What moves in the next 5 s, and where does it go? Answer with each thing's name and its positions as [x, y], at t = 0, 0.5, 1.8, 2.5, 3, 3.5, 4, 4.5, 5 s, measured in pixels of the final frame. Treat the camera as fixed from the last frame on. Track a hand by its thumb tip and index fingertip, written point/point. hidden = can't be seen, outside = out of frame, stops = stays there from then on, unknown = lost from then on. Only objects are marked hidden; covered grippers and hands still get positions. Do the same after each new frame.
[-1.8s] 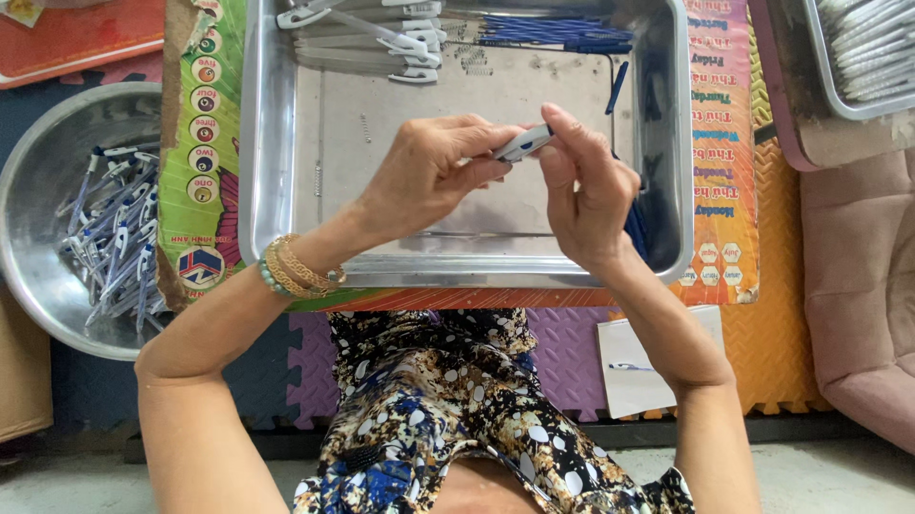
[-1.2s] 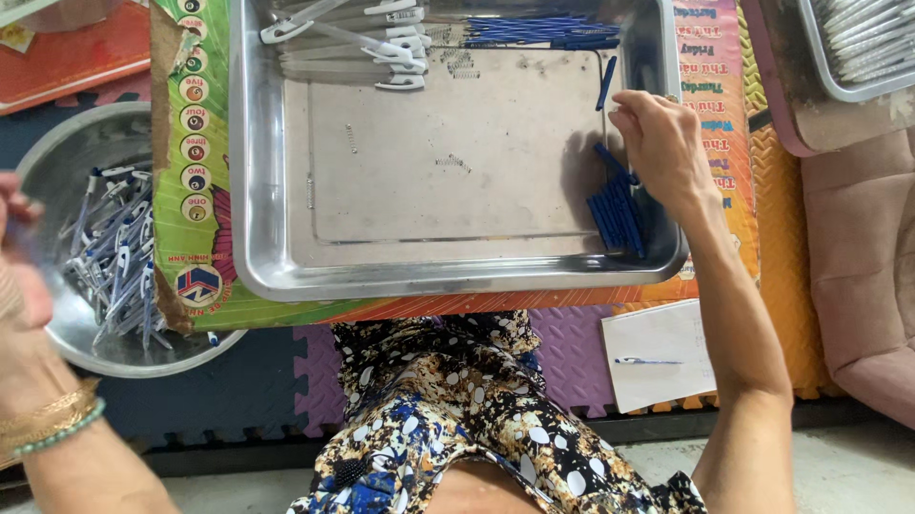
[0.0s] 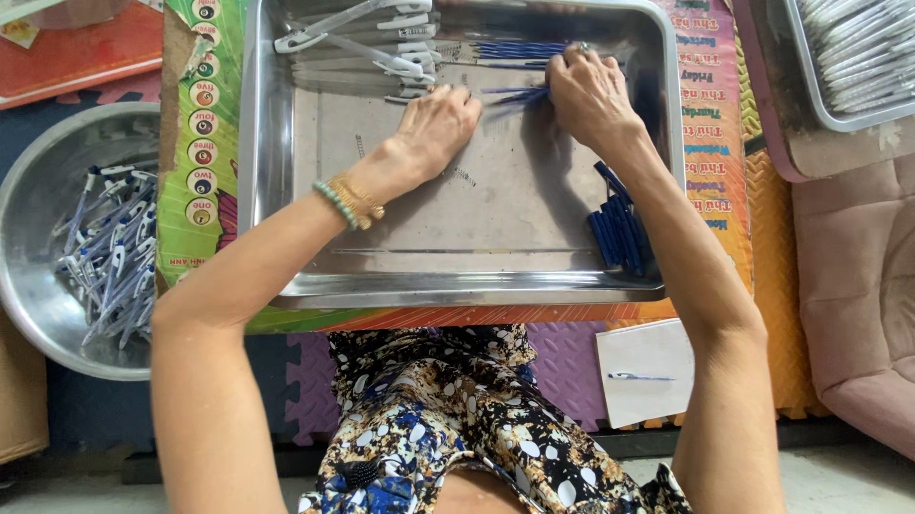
clear pen barrel with white clip: hidden hidden hidden hidden hidden [388, 107] [462, 190] [475, 196] [467, 193]
thin blue ink refill: hidden [535, 157] [493, 124] [364, 80] [518, 87] [581, 120] [597, 176] [526, 154] [487, 168]
small bunch of blue ink refills: [536, 93] [506, 153] stops
small metal spring: hidden [458, 153] [460, 158] [371, 149] [461, 124] [509, 150] [511, 183] hidden hidden
left hand: [456, 115]/[462, 117] [453, 154]/[465, 149] [453, 171]/[462, 157] [377, 142]/[372, 127] [465, 128]/[450, 88] [422, 116]/[400, 110] [472, 194]/[487, 173] [479, 205]/[491, 181] [470, 207]/[479, 180]
right hand: [572, 90]/[561, 73] [573, 152]/[575, 147] [548, 113]/[536, 92] [418, 118]/[424, 100] [468, 103]/[454, 118] [551, 118]/[538, 129] [556, 173]/[541, 171] [508, 197]/[500, 152] [623, 184]/[617, 177]

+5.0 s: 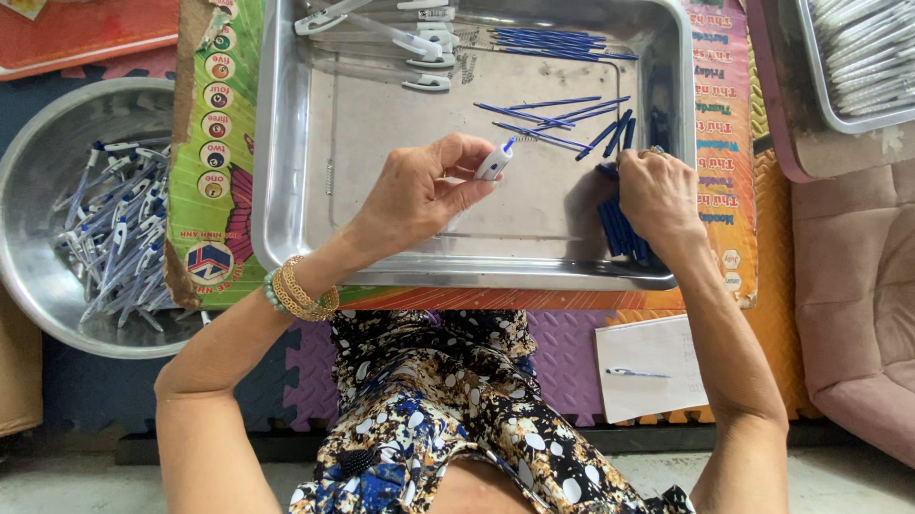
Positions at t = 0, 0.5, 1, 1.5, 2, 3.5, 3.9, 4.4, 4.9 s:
clear pen barrel with white clip: [486, 171] [478, 203] [481, 195] [493, 184] [493, 184] [500, 178] [493, 163] [253, 126] [419, 180]
dark blue pen plunger: [612, 168] [588, 155] [587, 140] [571, 140] [573, 137] [563, 147] [526, 142] hidden hidden
left hand: [489, 186]/[499, 159] [496, 196]/[527, 144] [500, 191]/[520, 133] [501, 192]/[531, 148] [499, 197]/[526, 152] [502, 192]/[521, 158] [496, 182]/[510, 141] [292, 163]/[278, 110] [434, 187]/[442, 150]
right hand: [633, 176]/[626, 169] [581, 164]/[585, 110] [588, 132]/[607, 111] [568, 133]/[599, 116] [584, 127]/[593, 106] [542, 153]/[575, 128] [538, 155]/[526, 123] [566, 120]/[568, 86] [465, 171]/[454, 130]

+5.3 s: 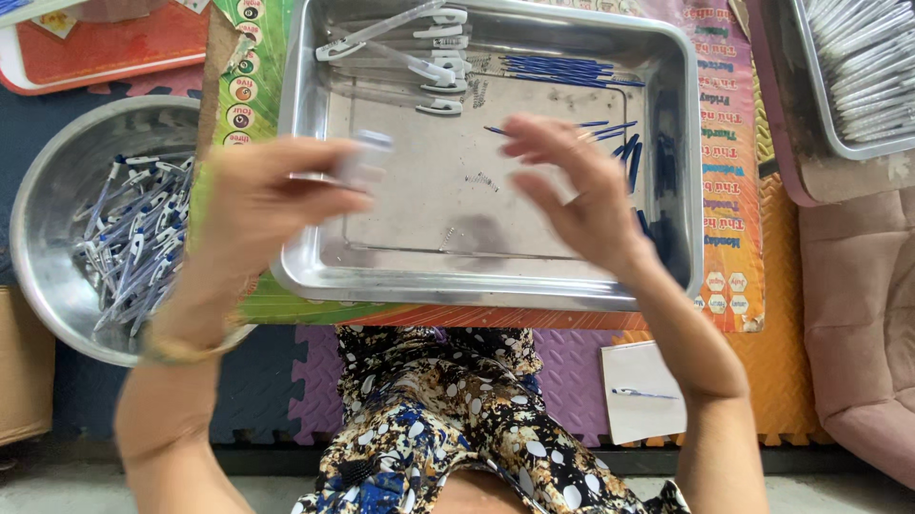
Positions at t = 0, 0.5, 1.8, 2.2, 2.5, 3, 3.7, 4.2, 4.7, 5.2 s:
thin blue ink refill: hidden hidden [599, 199] [604, 192] [599, 192] [605, 196] [612, 220] [622, 207] [586, 200] [568, 200]
small metal spring: hidden hidden hidden [516, 178] [521, 188] [534, 189] [542, 184] [546, 168] [541, 181] [535, 196]
left hand: [372, 207]/[362, 157] [157, 166]/[115, 108] [491, 189]/[490, 184] [509, 181]/[522, 172] [512, 189]/[529, 183] [527, 188]/[546, 183] [538, 192]/[560, 139] [545, 192]/[558, 157] [530, 191]/[545, 169] [528, 206]/[545, 182]
right hand: [509, 169]/[501, 123] [582, 141]/[579, 122] [606, 205]/[615, 193] [623, 188]/[629, 194] [615, 188]/[619, 194] [595, 193]/[577, 191] [599, 206]/[571, 203] [618, 204]/[584, 196] [564, 195]/[559, 187] [550, 200]/[536, 207]

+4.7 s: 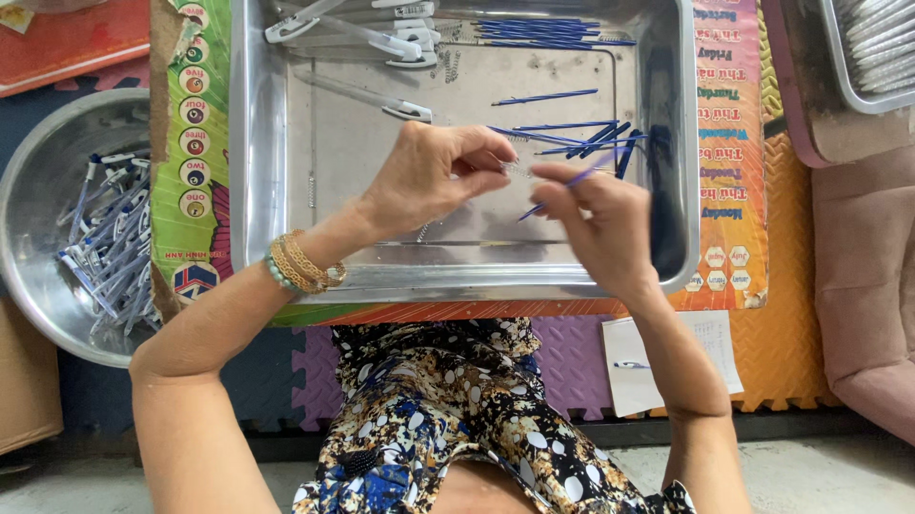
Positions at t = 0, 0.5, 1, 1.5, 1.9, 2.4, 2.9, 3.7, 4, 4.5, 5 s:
clear pen barrel with white clip: [373, 99] [373, 99] [373, 99] [373, 99] [373, 99] [410, 121] [470, 176] [425, 152] [417, 158] [451, 165] [473, 179]
thin blue ink refill: [566, 187] [546, 188] [610, 174] [607, 180] [587, 179] [608, 174] [607, 177] [423, 174] [415, 186] hidden hidden
dark blue pen plunger: hidden hidden hidden hidden hidden hidden hidden hidden [595, 143] [562, 163] [539, 170]
small metal spring: [516, 168] [510, 186] [489, 166] [512, 186] [511, 189] [529, 173] hidden hidden hidden hidden hidden
left hand: [506, 180]/[521, 155] [505, 196]/[520, 170] [477, 177]/[490, 161] [496, 196]/[513, 178] [490, 161]/[490, 128] [428, 127]/[427, 120] [487, 181]/[500, 162] [454, 146]/[468, 119] [447, 154]/[463, 125] [474, 174]/[492, 138] [500, 189]/[518, 147]
right hand: [542, 184]/[536, 174] [527, 189]/[513, 197] [578, 166]/[555, 162] [579, 177]/[562, 164] [570, 173]/[546, 175] [588, 165]/[567, 166] [571, 173]/[550, 167] [574, 133]/[575, 118] [610, 157]/[601, 145] [562, 167]/[553, 155] [540, 174]/[542, 157]

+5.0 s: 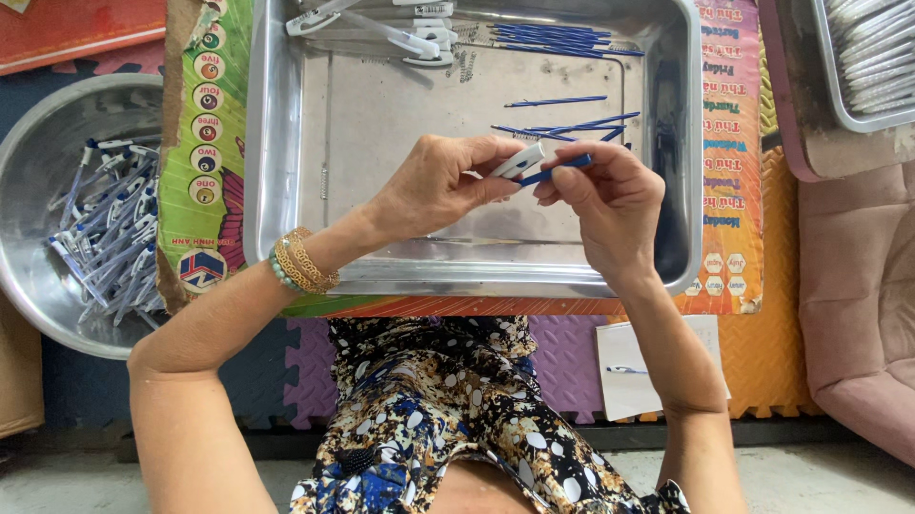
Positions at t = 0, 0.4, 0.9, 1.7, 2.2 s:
dark blue pen plunger: [555, 170] [595, 153] [583, 157] [563, 161] [557, 164]
right hand: [556, 174]/[558, 158] [618, 151]/[611, 137] [592, 158]/[586, 144] [569, 175]/[573, 142] [567, 172]/[562, 158]

